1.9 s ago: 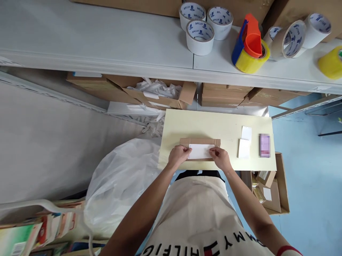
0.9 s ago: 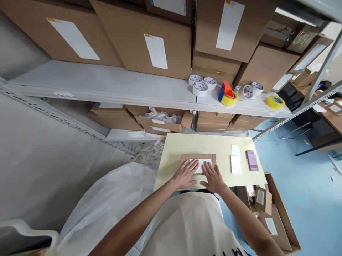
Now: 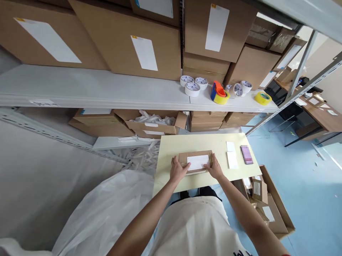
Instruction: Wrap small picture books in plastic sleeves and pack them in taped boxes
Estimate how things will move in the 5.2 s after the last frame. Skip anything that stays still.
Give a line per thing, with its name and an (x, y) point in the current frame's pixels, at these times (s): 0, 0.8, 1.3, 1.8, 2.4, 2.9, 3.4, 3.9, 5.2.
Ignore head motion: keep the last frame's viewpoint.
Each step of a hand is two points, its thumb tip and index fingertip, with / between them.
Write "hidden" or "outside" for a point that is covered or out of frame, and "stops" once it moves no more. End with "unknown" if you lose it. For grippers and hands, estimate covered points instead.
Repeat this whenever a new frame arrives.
small flat cardboard parcel: (196, 162) (224, 175) (252, 199) (260, 206) stops
white shipping label: (198, 162) (249, 174) (304, 201) (294, 196) (282, 190) hidden hidden hidden hidden
left hand: (188, 163)/(176, 156) (232, 161)/(226, 155) (289, 185)/(281, 177) (286, 184)/(279, 177) (232, 159)/(227, 158) (221, 198)/(214, 196) outside outside outside
right hand: (205, 165)/(211, 153) (257, 180)/(258, 175) (305, 214)/(309, 217) (290, 200)/(298, 202) (244, 167)/(243, 157) (230, 179)/(224, 179) outside outside outside

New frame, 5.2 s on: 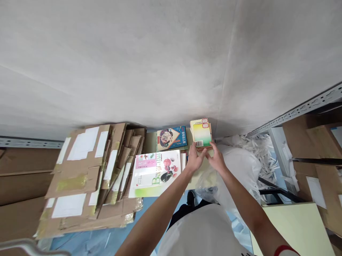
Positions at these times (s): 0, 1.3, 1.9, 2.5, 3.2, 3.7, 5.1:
small yellow-green picture book: (201, 134) (246, 240) outside outside outside outside outside
left hand: (205, 149)/(197, 142) outside outside outside outside outside outside
right hand: (205, 152)/(208, 142) outside outside outside outside outside outside

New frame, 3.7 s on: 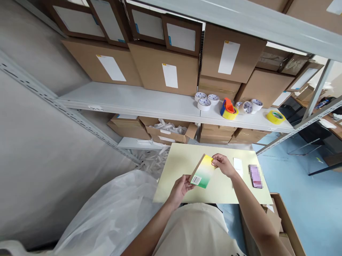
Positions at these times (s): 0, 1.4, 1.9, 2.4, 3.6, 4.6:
small yellow-green picture book: (203, 171) (209, 171) (212, 170) (199, 170) (179, 158) (178, 158)
left hand: (191, 177)/(194, 179) (197, 175)/(202, 174) (208, 175)/(206, 176) (192, 175)/(189, 173) (172, 167)/(172, 163) (173, 167)/(172, 161)
right hand: (211, 161)/(212, 162) (219, 162)/(219, 164) (224, 162)/(221, 157) (205, 173)/(204, 168) (182, 166)/(182, 161) (179, 169)/(182, 160)

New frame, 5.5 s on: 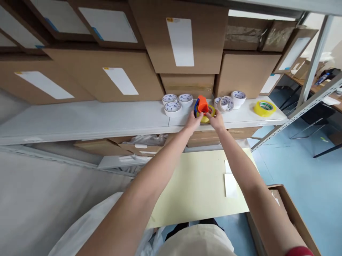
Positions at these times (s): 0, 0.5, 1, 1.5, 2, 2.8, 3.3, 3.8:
orange and blue tape dispenser with yellow tape: (204, 110) (208, 149) (212, 178) (216, 175) (219, 176) stops
translucent white plastic wrapping sheet: (91, 226) (91, 226) (91, 226) (91, 226) (91, 226) outside outside outside
left hand: (204, 112)/(198, 108) (206, 157)/(197, 153) (211, 185)/(207, 182) (214, 190)/(210, 183) (182, 228)/(179, 224) outside outside outside
right hand: (205, 111)/(210, 106) (211, 162)/(219, 149) (216, 188)/(220, 177) (220, 185)/(224, 176) (202, 208)/(199, 202) outside outside outside/(113, 240)

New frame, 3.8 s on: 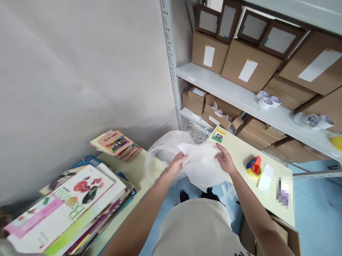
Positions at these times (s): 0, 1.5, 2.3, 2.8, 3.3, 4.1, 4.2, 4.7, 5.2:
small yellow-green picture book: (219, 134) (219, 134) (219, 134) (219, 136) (225, 138) (231, 168) stops
translucent white plastic wrapping sheet: (202, 164) (209, 158) (207, 160) (202, 156) stops
left hand: (187, 154)/(189, 152) (211, 151)/(205, 148) (214, 159)/(211, 146) (215, 139)/(212, 136) (220, 139)/(220, 137) (225, 169)/(227, 168) (225, 171)/(226, 167) (225, 174)/(228, 169) (225, 174)/(229, 169)
right hand: (216, 155)/(215, 143) (231, 173)/(231, 163) (232, 167)/(232, 161) (220, 138)/(220, 140) (227, 142)/(228, 142) (234, 174)/(234, 172) (233, 174)/(233, 171) (241, 179)/(247, 177) (239, 171)/(237, 171)

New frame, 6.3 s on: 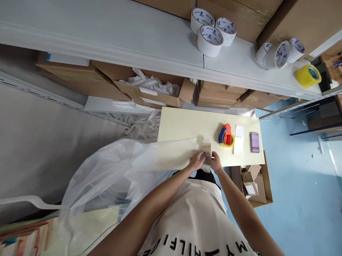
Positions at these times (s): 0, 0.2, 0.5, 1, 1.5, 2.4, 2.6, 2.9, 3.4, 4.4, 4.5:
small yellow-green picture book: (206, 153) (202, 149) (199, 151) (205, 151) (203, 147) (199, 148) (205, 150) (193, 146) (192, 148) (188, 145) (187, 145)
translucent white plastic wrapping sheet: (174, 154) (175, 154) (176, 153) (181, 152) (182, 148) (182, 147) (190, 149) (185, 146) (186, 147) stops
right hand: (207, 157)/(208, 154) (205, 159)/(206, 154) (195, 162)/(196, 154) (207, 157)/(208, 152) (203, 156)/(203, 149) (201, 155)/(202, 151) (206, 154)/(208, 150) (189, 154)/(192, 147) (194, 154)/(198, 148) (193, 154)/(193, 149) (192, 154)/(192, 148)

